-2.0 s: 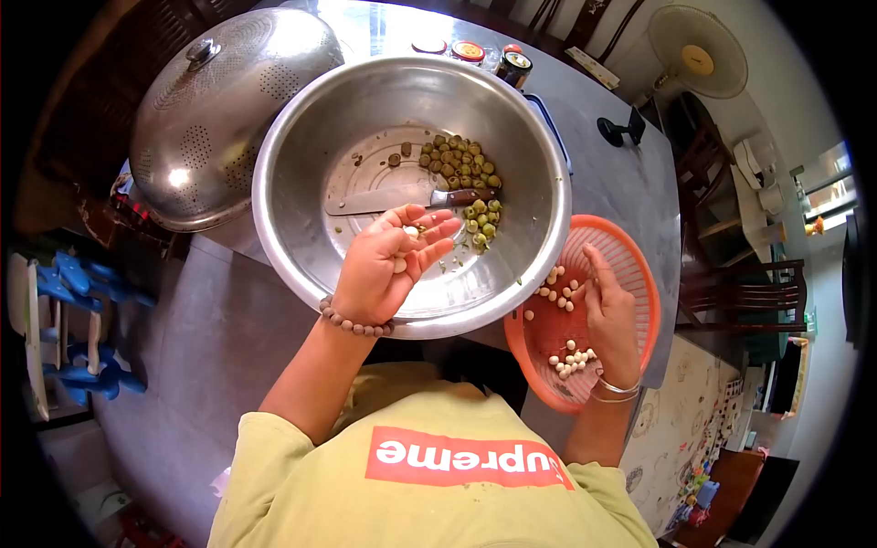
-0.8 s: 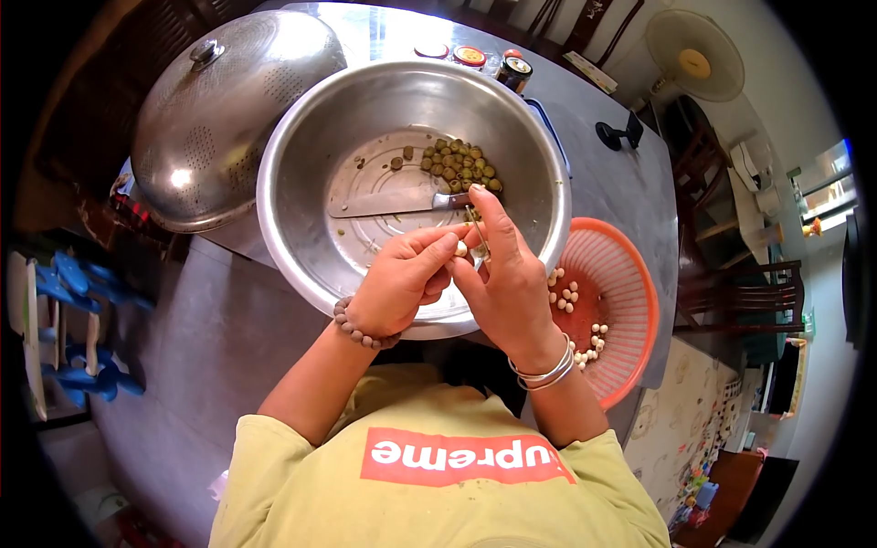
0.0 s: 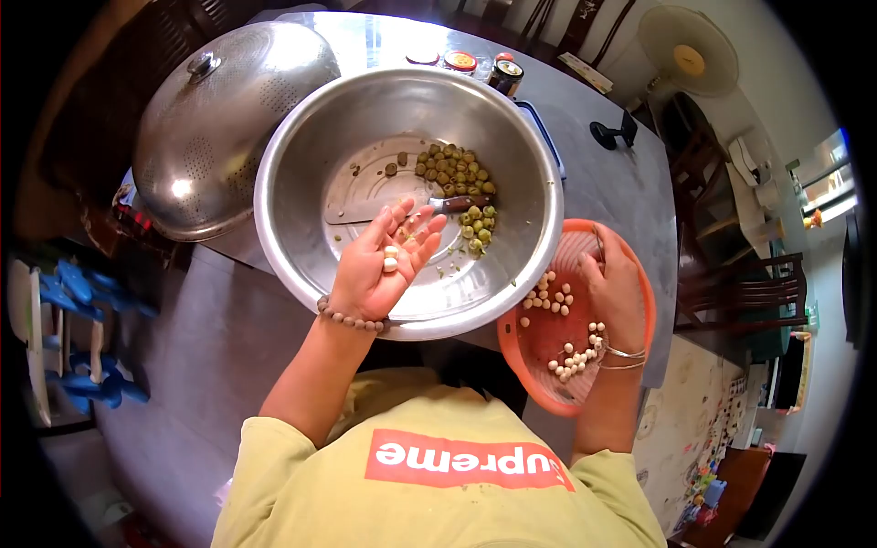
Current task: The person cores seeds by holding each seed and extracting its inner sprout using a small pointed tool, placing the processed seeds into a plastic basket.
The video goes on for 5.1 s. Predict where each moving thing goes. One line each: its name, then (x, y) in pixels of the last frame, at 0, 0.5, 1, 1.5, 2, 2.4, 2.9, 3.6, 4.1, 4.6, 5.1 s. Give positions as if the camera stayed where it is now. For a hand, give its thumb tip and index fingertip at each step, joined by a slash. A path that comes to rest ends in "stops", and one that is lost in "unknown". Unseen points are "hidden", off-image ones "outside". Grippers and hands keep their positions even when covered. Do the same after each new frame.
small pointed metal tool: (599, 247) (555, 204) (490, 150) (637, 251) (674, 324) (625, 312) (537, 293) (477, 276) (470, 275) stops
peeled white lotus seed: (391, 252) (402, 229) hidden hidden hidden hidden (482, 215) (461, 244) (456, 251) stops
peeled white lotus seed: (391, 264) (401, 236) hidden hidden hidden hidden hidden (446, 262) (441, 268) stops
left hand: (382, 208)/(409, 204) (393, 211)/(421, 200) (392, 215)/(406, 207) (413, 148)/(426, 136) (460, 158)/(446, 152) (471, 153)/(457, 153) (478, 220)/(486, 208) (446, 239)/(463, 246) (439, 243)/(460, 257) stops
right hand: (584, 255)/(595, 229) (466, 174)/(471, 167) (490, 171)/(482, 165) (627, 266)/(625, 246) (658, 333)/(666, 315) (649, 338)/(665, 316) (537, 324)/(541, 280) (480, 299)/(477, 253) (472, 293)/(470, 261) stops

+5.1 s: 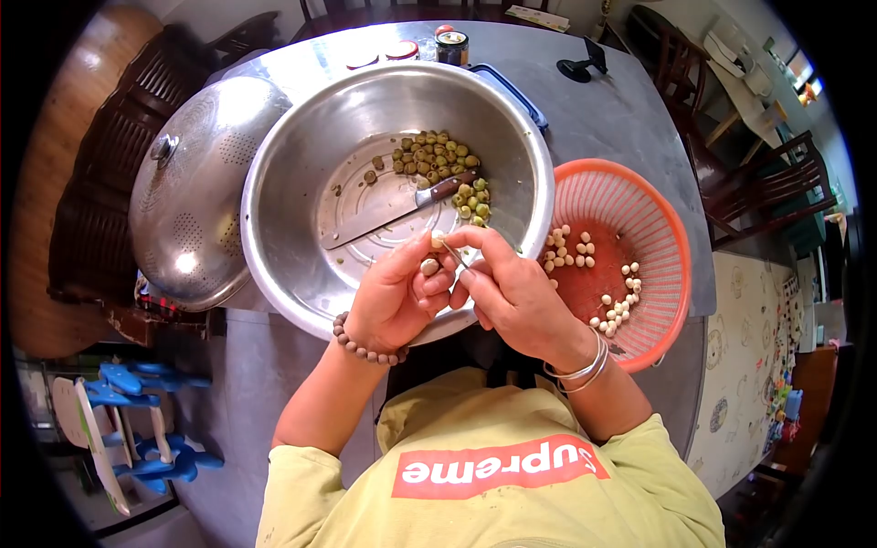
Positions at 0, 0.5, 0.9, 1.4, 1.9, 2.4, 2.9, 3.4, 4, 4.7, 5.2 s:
left hand: (414, 232)/(450, 243) (417, 231)/(443, 233) (429, 243)/(436, 235) (422, 237)/(438, 247) (428, 243)/(436, 252) (423, 241)/(431, 245) (423, 241)/(429, 247) (425, 243)/(433, 242) (425, 240)/(436, 245) (428, 244)/(438, 242) (430, 245)/(433, 241)

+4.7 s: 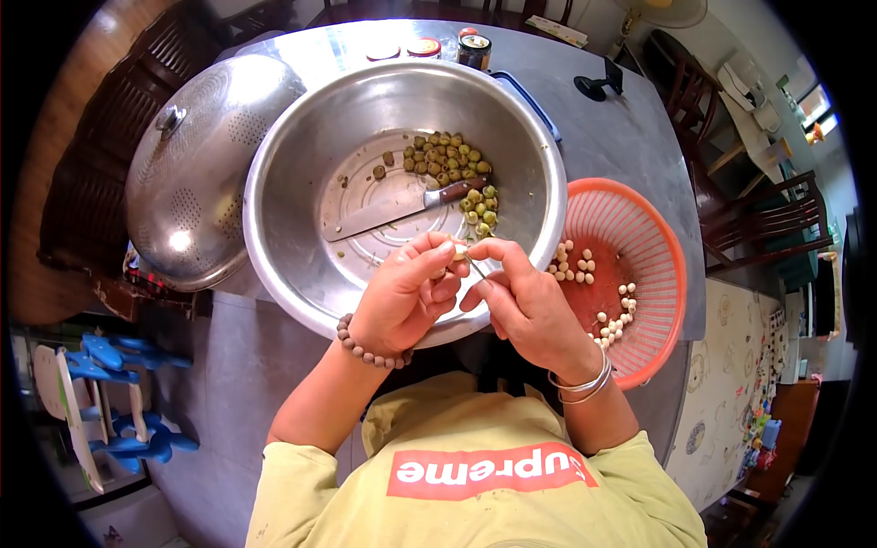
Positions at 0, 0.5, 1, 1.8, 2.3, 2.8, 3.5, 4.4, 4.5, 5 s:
peeled white lotus seed: (459, 252) (456, 254) (453, 267) (455, 263) (460, 268) stops
left hand: (444, 248)/(454, 248) (447, 250)/(449, 245) (454, 269)/(458, 260) (457, 270)/(458, 262) (460, 274)/(463, 263) (464, 276)/(464, 271) (465, 275)/(462, 279) (451, 269)/(458, 261) stops
right hand: (487, 284)/(476, 253) (483, 292)/(472, 259) (486, 307)/(471, 271) (477, 294)/(467, 265) (488, 304)/(475, 267) (481, 301)/(474, 273) (475, 289)/(477, 272) (481, 293)/(474, 266) stops

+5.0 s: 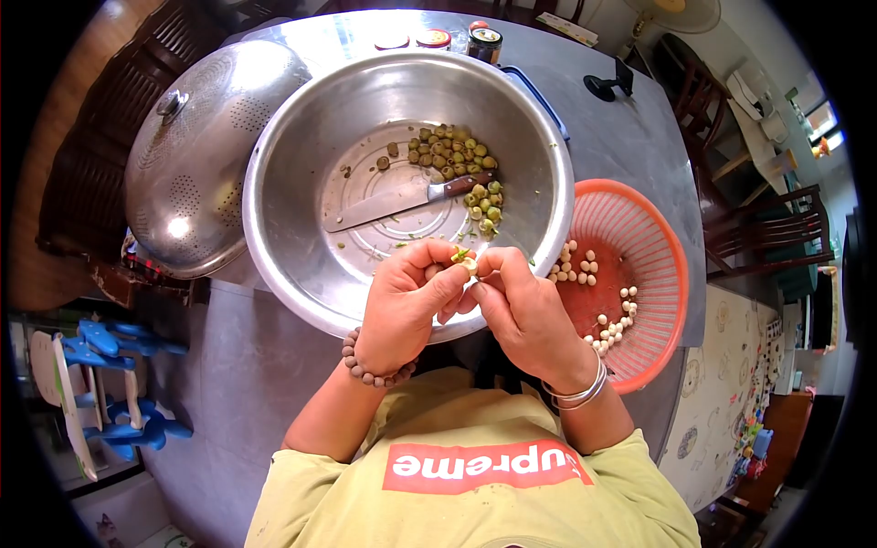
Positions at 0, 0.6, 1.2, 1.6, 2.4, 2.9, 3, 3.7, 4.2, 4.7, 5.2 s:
small pointed metal tool: (477, 279) (477, 278) (474, 278) (467, 281) (472, 284) (480, 278) (496, 272) hidden hidden (469, 266) (466, 265)
peeled white lotus seed: (469, 266) (460, 260) (462, 261) (451, 266) (454, 268) (464, 263) (481, 252) (578, 234) hidden hidden hidden
peeled white lotus seed: hidden hidden hidden hidden hidden hidden hidden (414, 244) (412, 241) (427, 237) (444, 245)
left hand: (457, 267)/(465, 260) (445, 259)/(461, 247) (452, 262)/(463, 254) (422, 245)/(435, 251) (430, 245)/(445, 254) (434, 246)/(441, 258) (422, 238)/(435, 260) (419, 248)/(420, 215) (415, 255)/(416, 227) (421, 240)/(429, 227) (440, 254)/(445, 233)
right hand: (480, 289)/(479, 263) (486, 297)/(474, 251) (480, 294)/(477, 259) (472, 298)/(467, 263) (479, 302)/(473, 264) (488, 296)/(480, 262) (503, 285)/(498, 253) (601, 266)/(593, 235) (536, 278)/(526, 227) (481, 291)/(462, 240) (474, 286)/(462, 242)

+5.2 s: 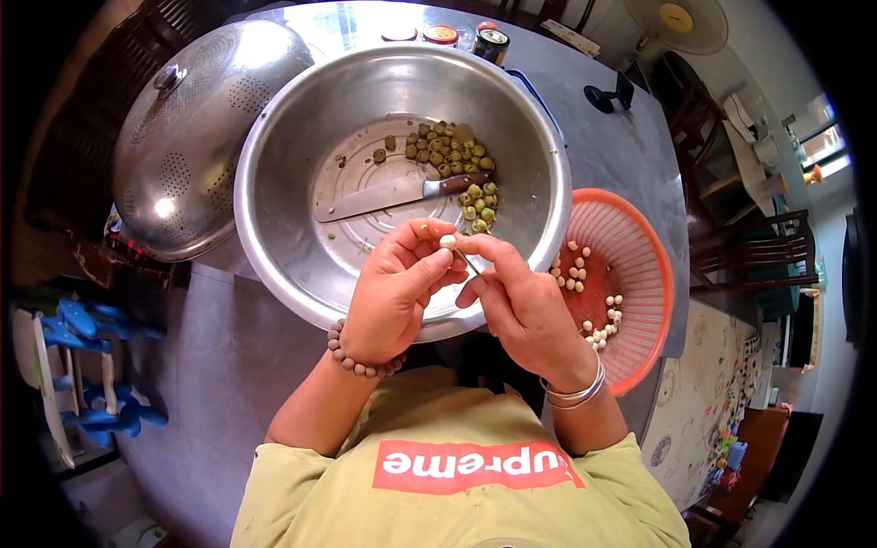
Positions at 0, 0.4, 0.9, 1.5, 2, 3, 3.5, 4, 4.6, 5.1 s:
small pointed metal tool: (469, 264) (469, 262) (472, 262) (474, 265) (482, 274) (482, 282) hidden hidden hidden (470, 271)
peeled white lotus seed: (447, 242) (447, 243) (449, 243) (448, 244) (457, 257) (464, 268) (463, 268) (464, 270) (463, 272) (458, 251)
left hand: (442, 252)/(448, 230) (443, 253)/(446, 232) (444, 252)/(452, 232) (446, 249)/(456, 232) (460, 268)/(465, 249) (470, 279)/(477, 263) (469, 280)/(472, 274) (472, 283)/(472, 277) (475, 284)/(472, 281) (455, 256)/(465, 248)
right hand: (474, 286)/(466, 241) (484, 276)/(465, 241) (482, 281)/(473, 245) (485, 287)/(472, 246) (494, 291)/(481, 260) (487, 298)/(482, 279) (484, 300)/(480, 281) (485, 298)/(483, 288) (483, 300)/(483, 290) (470, 280)/(461, 261)

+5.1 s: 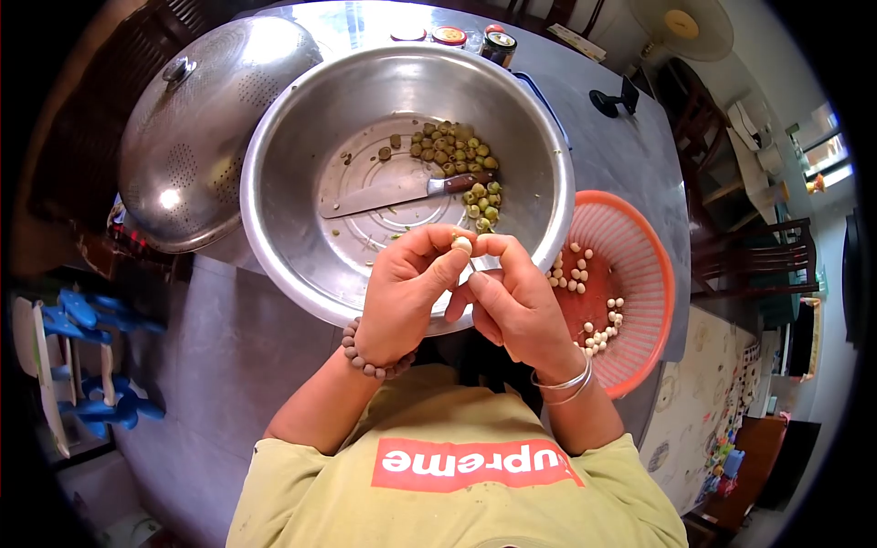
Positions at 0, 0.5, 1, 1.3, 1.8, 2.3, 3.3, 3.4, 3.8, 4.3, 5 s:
small pointed metal tool: (473, 266) (474, 273) (473, 270) (473, 269) (476, 271) (597, 253) hidden hidden hidden (565, 224) (647, 302)
peeled white lotus seed: (462, 245) (462, 250) (469, 253) (464, 252) (464, 255) (591, 237) hidden hidden hidden hidden hidden
left hand: (459, 250)/(468, 243) (463, 257)/(470, 252) (470, 261)/(468, 262) (458, 251)/(465, 246) (451, 244)/(468, 246) (446, 237)/(467, 242) (436, 250)/(452, 220) (438, 246)/(453, 220) (458, 239)/(465, 214) (458, 246)/(452, 200) (563, 312)/(584, 276)
right hand: (473, 275)/(464, 256) (474, 283)/(467, 264) (475, 274)/(474, 266) (473, 275)/(470, 263) (482, 288)/(478, 255) (605, 257)/(602, 233) (613, 266)/(609, 242) (621, 270)/(618, 245) (613, 270)/(613, 248) (573, 239)/(575, 238) (606, 303)/(636, 292)

